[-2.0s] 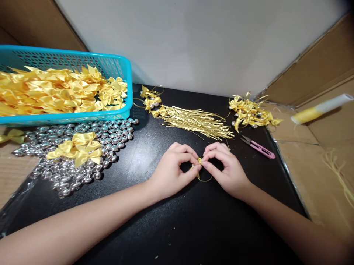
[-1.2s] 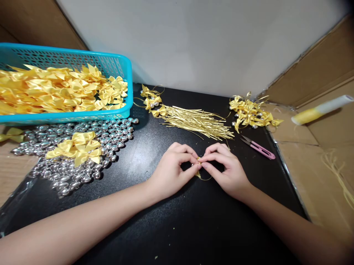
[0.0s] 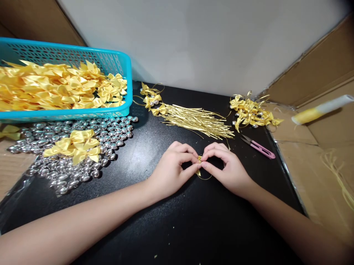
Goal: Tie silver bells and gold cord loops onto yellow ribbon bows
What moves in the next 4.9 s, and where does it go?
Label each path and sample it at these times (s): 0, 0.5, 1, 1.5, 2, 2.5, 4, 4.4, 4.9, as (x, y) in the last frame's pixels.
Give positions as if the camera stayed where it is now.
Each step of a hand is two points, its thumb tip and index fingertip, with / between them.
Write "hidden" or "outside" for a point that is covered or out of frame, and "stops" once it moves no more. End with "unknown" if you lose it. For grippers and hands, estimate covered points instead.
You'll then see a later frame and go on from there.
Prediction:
right hand: (202, 162)/(203, 164) (200, 164)/(202, 165) (203, 162)/(204, 165) (197, 164)/(202, 167) (200, 163)/(204, 166) (205, 161)/(208, 162) (209, 162)/(215, 166) (207, 162)/(207, 159) (204, 162)/(205, 166)

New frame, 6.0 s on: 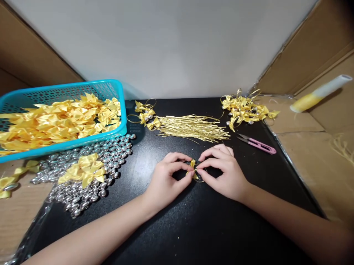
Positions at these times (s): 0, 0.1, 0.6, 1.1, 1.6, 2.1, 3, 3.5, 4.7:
yellow ribbon bow with gold cord loop: (194, 170) (193, 169) (192, 169) (193, 168) (192, 165) (191, 165) (197, 177) (199, 179) (193, 174)
left hand: (193, 172)/(196, 172) (193, 172)/(195, 173) (192, 172)/(195, 170) (191, 167)/(193, 169) (190, 168)/(194, 168) (184, 166)/(187, 161) (196, 173)/(199, 176) (197, 177)/(199, 179) (196, 172)/(196, 174)

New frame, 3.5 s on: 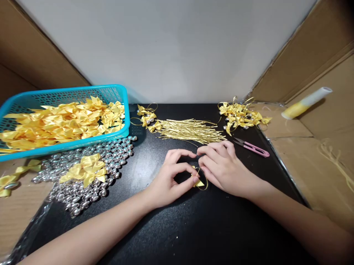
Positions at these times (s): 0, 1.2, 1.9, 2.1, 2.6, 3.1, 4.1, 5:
yellow ribbon bow with gold cord loop: (197, 179) (192, 175) stops
left hand: (196, 177)/(198, 179) (195, 173)/(195, 174) (193, 170)/(194, 173) stops
right hand: (203, 166)/(200, 167) (199, 171)/(197, 174) (196, 169)/(198, 170) (196, 167)/(195, 169) (197, 168)/(198, 171) (196, 167)/(198, 170) (197, 165)/(195, 169) (198, 165)/(196, 167)

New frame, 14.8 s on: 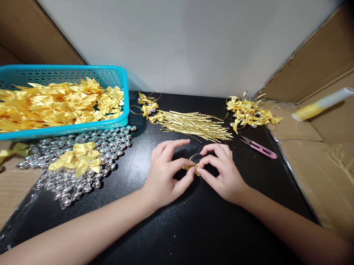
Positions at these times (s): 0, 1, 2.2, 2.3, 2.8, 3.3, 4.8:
right hand: (199, 167)/(200, 170) (200, 167)/(200, 170) (200, 169)/(199, 164) (199, 169)/(198, 163) (199, 165)/(198, 166) (200, 168)/(201, 173) (199, 163)/(198, 167)

